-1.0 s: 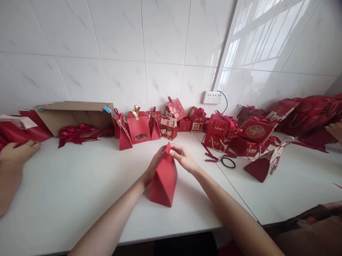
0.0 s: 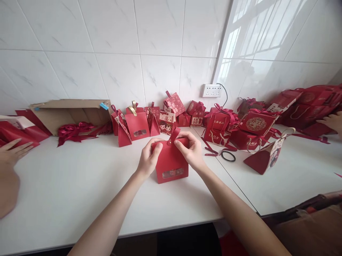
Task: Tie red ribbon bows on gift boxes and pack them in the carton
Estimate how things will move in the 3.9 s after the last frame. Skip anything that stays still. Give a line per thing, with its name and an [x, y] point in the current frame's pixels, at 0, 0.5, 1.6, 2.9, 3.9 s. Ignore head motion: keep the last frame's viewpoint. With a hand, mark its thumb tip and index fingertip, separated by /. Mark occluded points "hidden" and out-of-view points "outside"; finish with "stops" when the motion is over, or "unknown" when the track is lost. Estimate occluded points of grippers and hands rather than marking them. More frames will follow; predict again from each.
red gift box with window: [172, 161] [169, 164] [172, 167] [168, 166] [109, 137]
left hand: [162, 144]/[163, 144] [166, 149]/[170, 147] [165, 147]/[172, 141] [165, 146]/[169, 141] [114, 141]/[101, 140]
right hand: [175, 140]/[176, 137] [174, 143]/[171, 147] [169, 147]/[170, 145] [172, 146]/[169, 148] [176, 144]/[177, 137]

